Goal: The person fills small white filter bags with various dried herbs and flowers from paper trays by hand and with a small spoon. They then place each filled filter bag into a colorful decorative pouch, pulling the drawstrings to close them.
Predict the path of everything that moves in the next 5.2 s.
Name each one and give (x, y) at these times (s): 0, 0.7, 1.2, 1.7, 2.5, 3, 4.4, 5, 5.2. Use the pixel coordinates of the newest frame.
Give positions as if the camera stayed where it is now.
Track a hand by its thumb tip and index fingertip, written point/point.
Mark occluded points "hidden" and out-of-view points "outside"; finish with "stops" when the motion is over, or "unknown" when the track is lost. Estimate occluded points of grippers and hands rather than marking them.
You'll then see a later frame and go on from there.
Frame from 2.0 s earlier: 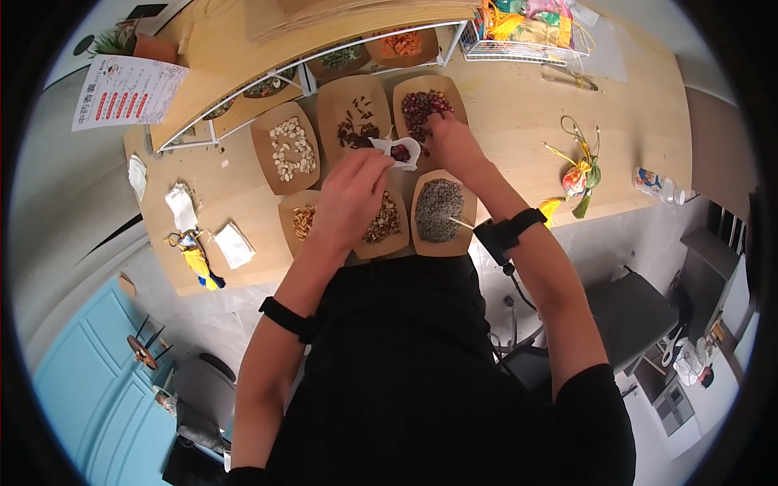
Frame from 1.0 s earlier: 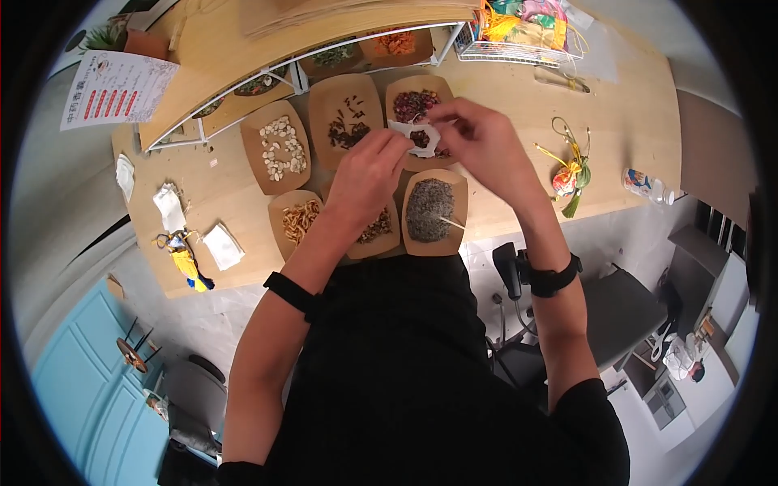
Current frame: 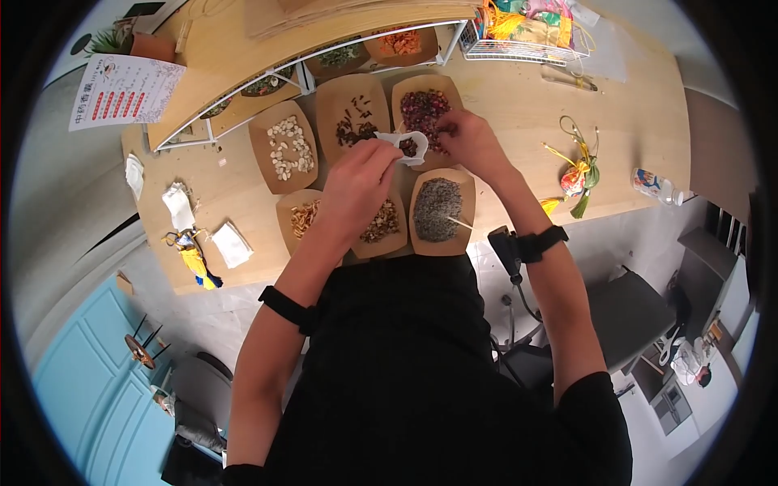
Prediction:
white filter bag: (408, 148) (411, 132) (378, 78) (407, 151) (421, 147) (424, 144) (200, 431) (185, 429) (190, 429)
left hand: (393, 162)/(397, 154) (390, 154)/(395, 146) (340, 97)/(331, 79) (375, 177)/(380, 166) (409, 156)/(410, 148) (414, 157)/(414, 149) (198, 422)/(148, 397) (155, 414)/(158, 402) (158, 414)/(165, 405)
right hand: (445, 135)/(443, 123) (434, 136)/(438, 123) (425, 139)/(432, 130) (428, 143)/(438, 129) (432, 131)/(429, 123) (431, 140)/(433, 126) (223, 450)/(221, 446) (217, 453)/(214, 448) (212, 447)/(214, 443)

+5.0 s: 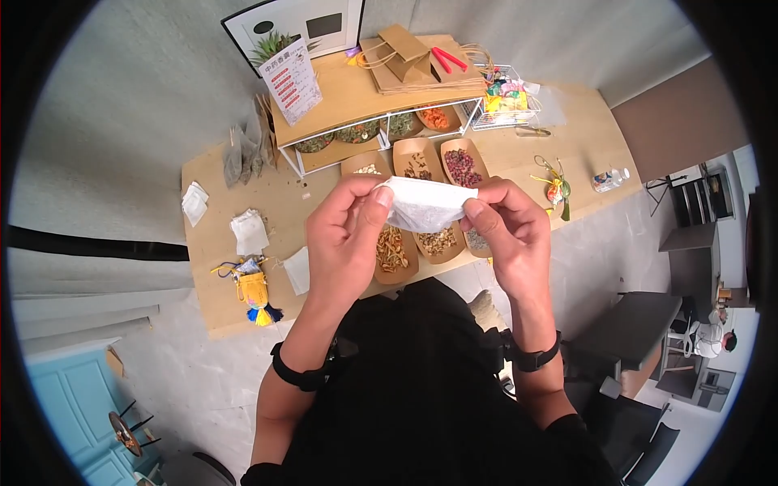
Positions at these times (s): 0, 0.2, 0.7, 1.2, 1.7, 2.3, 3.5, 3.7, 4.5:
white filter bag: (425, 204) (421, 219) (420, 259) (391, 303) (385, 303) (375, 288) (369, 304) (363, 315) (349, 318)
left hand: (388, 194)/(391, 190) (385, 203)/(391, 201) (400, 262)/(411, 242) (384, 273)/(398, 275) (382, 305)/(385, 285) (352, 261)/(366, 275) (382, 285)/(384, 286) (379, 292)/(382, 294) (356, 319)/(356, 298)
right hand: (469, 205)/(465, 201) (458, 210)/(457, 212) (453, 244)/(448, 249) (425, 294)/(414, 278) (393, 305)/(399, 295) (412, 280)/(414, 294) (416, 249)/(412, 275) (402, 255)/(403, 281) (357, 317)/(361, 309)

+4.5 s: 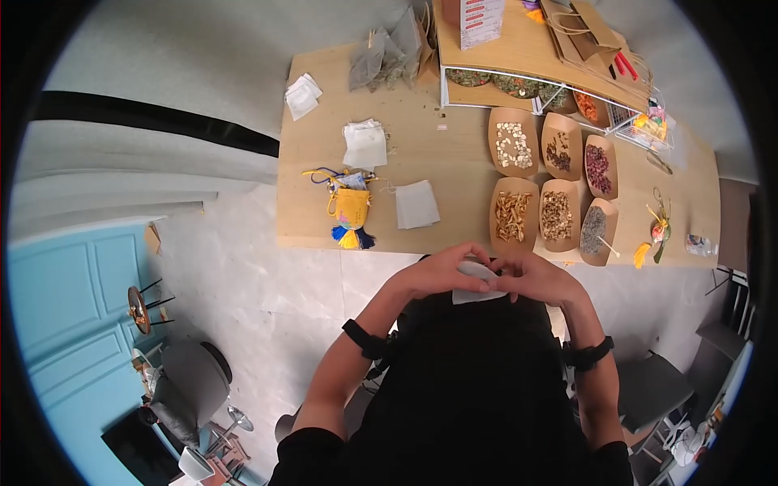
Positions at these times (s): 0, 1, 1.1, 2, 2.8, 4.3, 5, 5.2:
white filter bag: (477, 282) (501, 263) (499, 261) (582, 279) (622, 287) (589, 293) stops
yellow drawstring pouch: (351, 207) (349, 204) (343, 207) (544, 266) (612, 290) (601, 296) (591, 298) (605, 295)
left hand: (486, 287)/(488, 262) (360, 220)/(332, 204) (354, 222)/(329, 206) (521, 280)/(536, 233) (610, 321)/(608, 298) (593, 316)/(598, 282) (587, 313)/(597, 275) (598, 318)/(604, 280)
right hand: (491, 286)/(490, 276) (507, 273)/(518, 285) (506, 272)/(517, 283) (588, 284)/(592, 287) (628, 295)/(629, 289) (636, 322)/(639, 298) (623, 305)/(627, 295) (645, 325)/(654, 287)

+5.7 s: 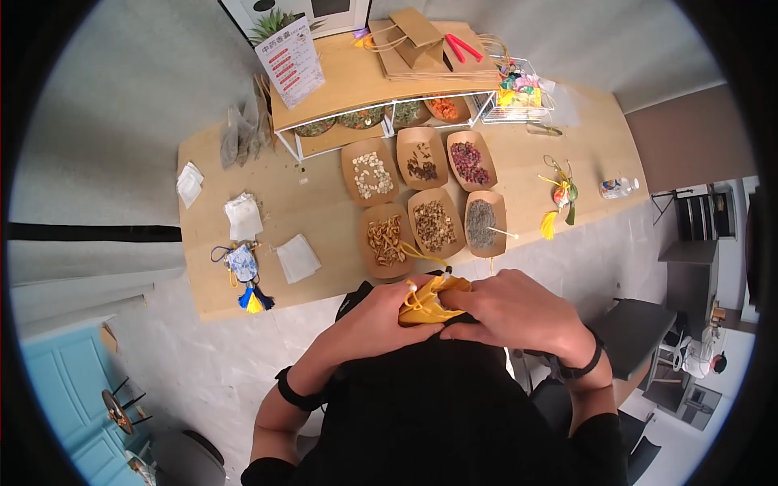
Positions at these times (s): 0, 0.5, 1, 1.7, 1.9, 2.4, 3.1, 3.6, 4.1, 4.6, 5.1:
yellow drawstring pouch: (428, 304) (394, 305) (422, 294) (569, 219) (575, 211) (586, 190) (615, 195) (599, 193) (603, 185) (586, 184) (584, 183)
left hand: (434, 325)/(437, 287) (412, 330)/(416, 292) (429, 312)/(437, 293) (539, 216)/(537, 222) (532, 195)/(538, 204) (507, 157)/(524, 162) (573, 187)/(576, 207) (554, 159)/(560, 170) (461, 183)/(450, 184) (385, 312)/(379, 314) (379, 323)/(373, 325)
right hand: (455, 344)/(440, 303) (425, 350)/(408, 311) (452, 324)/(445, 296) (560, 238)/(551, 240) (564, 236)/(563, 242) (582, 238)/(590, 252) (595, 203)/(589, 194) (571, 215)/(575, 198) (599, 180)/(593, 184) (582, 187)/(585, 182) (582, 189)/(586, 182)

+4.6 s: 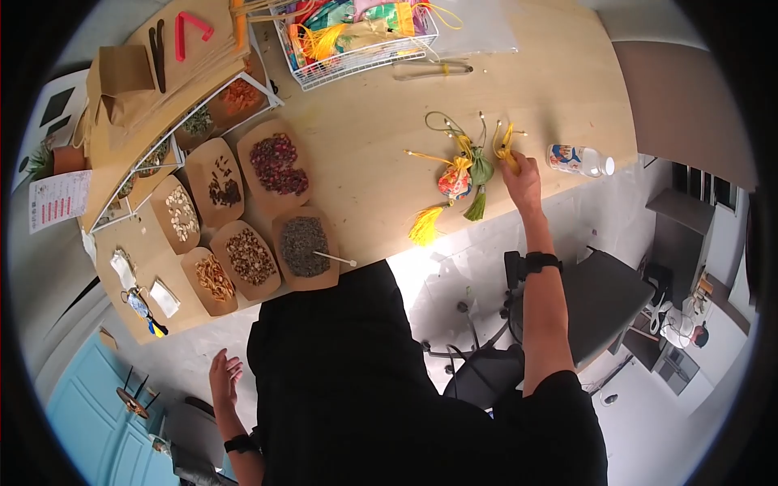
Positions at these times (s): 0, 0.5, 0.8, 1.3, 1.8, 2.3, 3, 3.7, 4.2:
yellow drawstring pouch: (509, 159) (503, 158) (504, 159) (422, 187) (442, 181) (433, 192) (401, 203) stops
white filter bag: (164, 298) (164, 298) (164, 298) (164, 298) (164, 298) (164, 298) (164, 298) (153, 304) (142, 369)
left hand: (220, 354)/(224, 348) (219, 362)/(223, 356) (229, 373)/(233, 367) (241, 361)/(246, 356) (249, 368)/(255, 363) (240, 377)/(243, 376) (159, 312)/(158, 312) (151, 311)/(150, 310) (140, 364)/(138, 362)
right hand: (504, 160)/(514, 150) (501, 166)/(514, 152) (500, 165)/(514, 153) (413, 189)/(437, 181) (435, 184)/(455, 177) (423, 207)/(429, 198) (275, 310)/(281, 300) (263, 331)/(267, 321) (146, 367)/(138, 354)

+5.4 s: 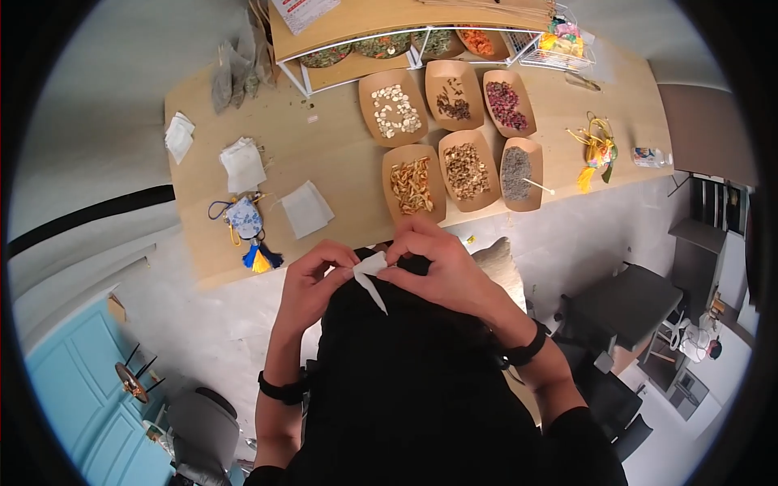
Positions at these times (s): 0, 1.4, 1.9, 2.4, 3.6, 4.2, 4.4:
white filter bag: (370, 276) (416, 271) (416, 259) (418, 247) (404, 222) (412, 214) (415, 212)
dried orange peel strip: hidden hidden hidden hidden (431, 177) (429, 209) (419, 206)
left hand: (351, 272)/(350, 266) (391, 287)/(398, 280) (381, 279)/(400, 268) (389, 268)/(408, 253) (380, 239)/(391, 228) (396, 231)/(403, 221) (397, 233)/(405, 220)
right hand: (385, 272)/(394, 260) (438, 276)/(435, 273) (442, 265)/(436, 259) (432, 259)/(420, 251) (433, 186)/(435, 181) (431, 215)/(426, 203) (429, 216)/(424, 203)

